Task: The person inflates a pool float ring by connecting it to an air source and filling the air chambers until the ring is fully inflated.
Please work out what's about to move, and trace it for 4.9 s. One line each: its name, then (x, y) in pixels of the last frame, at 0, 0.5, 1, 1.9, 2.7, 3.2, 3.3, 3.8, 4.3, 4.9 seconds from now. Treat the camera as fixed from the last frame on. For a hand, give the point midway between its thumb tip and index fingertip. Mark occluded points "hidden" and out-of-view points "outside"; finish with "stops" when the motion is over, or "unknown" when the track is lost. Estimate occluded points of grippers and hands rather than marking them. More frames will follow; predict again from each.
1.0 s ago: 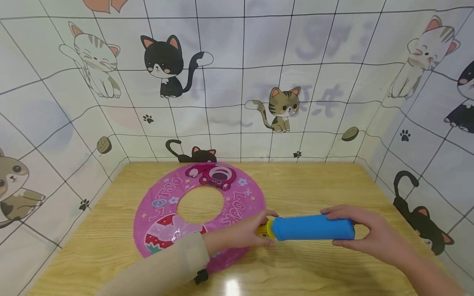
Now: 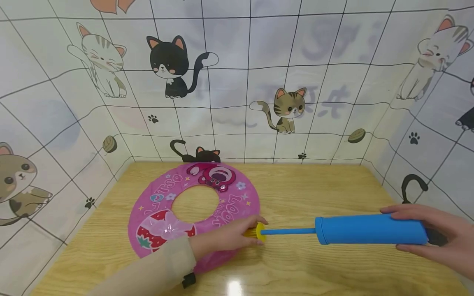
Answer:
blue hand pump with yellow nozzle: (359, 230) (360, 228) (360, 227) (319, 226) (331, 220) (367, 221) (368, 220) (363, 219) (321, 221) (311, 221)
right hand: (394, 232) (397, 231) (398, 228) (346, 224) (362, 220) (405, 222) (409, 223) (398, 221) (351, 221) (337, 221)

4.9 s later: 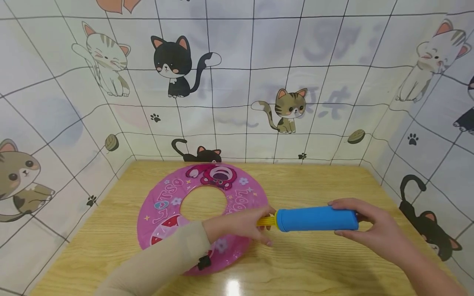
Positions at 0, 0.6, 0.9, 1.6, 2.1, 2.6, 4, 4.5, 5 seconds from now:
pink inflatable swim ring: (203, 218) (198, 214) (195, 213) (198, 215) (198, 216) (192, 213) (192, 214) (186, 213) (188, 213)
blue hand pump with yellow nozzle: (312, 220) (356, 219) (364, 221) (309, 221) (307, 224) (340, 224) (307, 227) (346, 231) (310, 233)
left hand: (278, 231) (269, 226) (265, 226) (272, 232) (268, 230) (256, 227) (257, 230) (246, 229) (253, 232)
right hand: (338, 219) (391, 220) (398, 222) (335, 222) (342, 229) (383, 227) (343, 234) (392, 238) (351, 239)

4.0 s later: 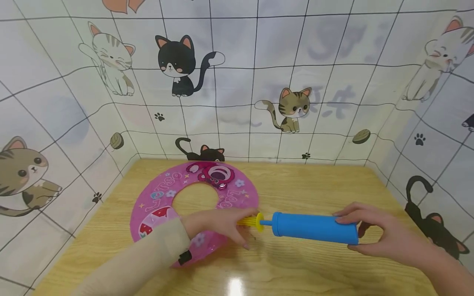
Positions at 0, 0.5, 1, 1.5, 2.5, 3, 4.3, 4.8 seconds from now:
pink inflatable swim ring: (195, 213) (189, 212) (190, 212) (192, 215) (182, 210) (187, 214) (181, 211) (187, 214)
blue hand pump with yellow nozzle: (310, 227) (349, 232) (313, 233) (291, 234) (314, 238) (287, 234) (315, 235) (289, 231)
left hand: (259, 229) (248, 228) (255, 232) (257, 235) (240, 236) (254, 237) (242, 229) (256, 229)
right hand: (346, 235) (396, 240) (354, 240) (326, 241) (355, 245) (321, 239) (356, 240) (322, 238)

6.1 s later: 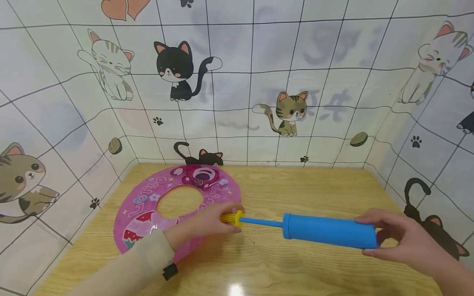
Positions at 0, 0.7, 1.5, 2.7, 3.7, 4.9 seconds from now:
blue hand pump with yellow nozzle: (320, 230) (284, 224) (334, 225) (289, 230) (308, 232) (318, 223)
left hand: (246, 221) (255, 226) (239, 225) (249, 234) (243, 231) (242, 225)
right hand: (363, 233) (317, 228) (379, 229) (325, 234) (348, 236) (356, 225)

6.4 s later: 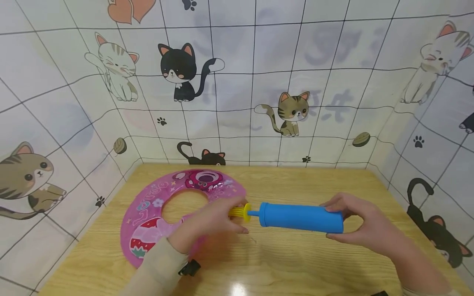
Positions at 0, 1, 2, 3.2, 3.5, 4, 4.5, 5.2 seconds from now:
blue hand pump with yellow nozzle: (295, 217) (313, 235) (310, 242) (294, 231) (288, 230) (316, 231) (332, 233) (290, 229)
left hand: (251, 221) (247, 232) (253, 238) (254, 226) (259, 228) (247, 225) (239, 226) (254, 234)
right hand: (330, 226) (349, 242) (346, 248) (327, 234) (319, 231) (356, 232) (376, 235) (323, 232)

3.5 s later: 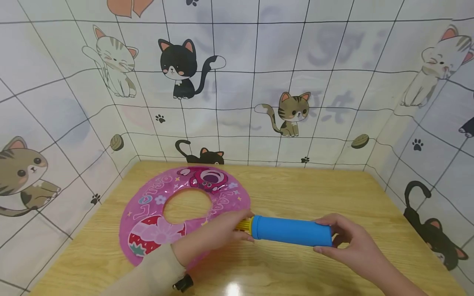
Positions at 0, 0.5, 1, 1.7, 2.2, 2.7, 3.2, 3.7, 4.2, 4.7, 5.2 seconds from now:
pink inflatable swim ring: (185, 219) (180, 216) (177, 214) (183, 220) (181, 215) (176, 212) (178, 213) (184, 217) (178, 215) (173, 212) (178, 215)
blue hand pump with yellow nozzle: (287, 231) (316, 232) (331, 235) (290, 230) (296, 233) (321, 237) (303, 236) (285, 232) (302, 233) (318, 235) (289, 235)
left hand: (258, 229) (246, 225) (238, 226) (253, 235) (245, 232) (230, 234) (239, 236) (252, 235) (238, 231) (229, 231) (245, 237)
right hand: (318, 233) (355, 234) (375, 238) (322, 234) (332, 243) (363, 244) (339, 243) (317, 241) (340, 240) (361, 240) (323, 241)

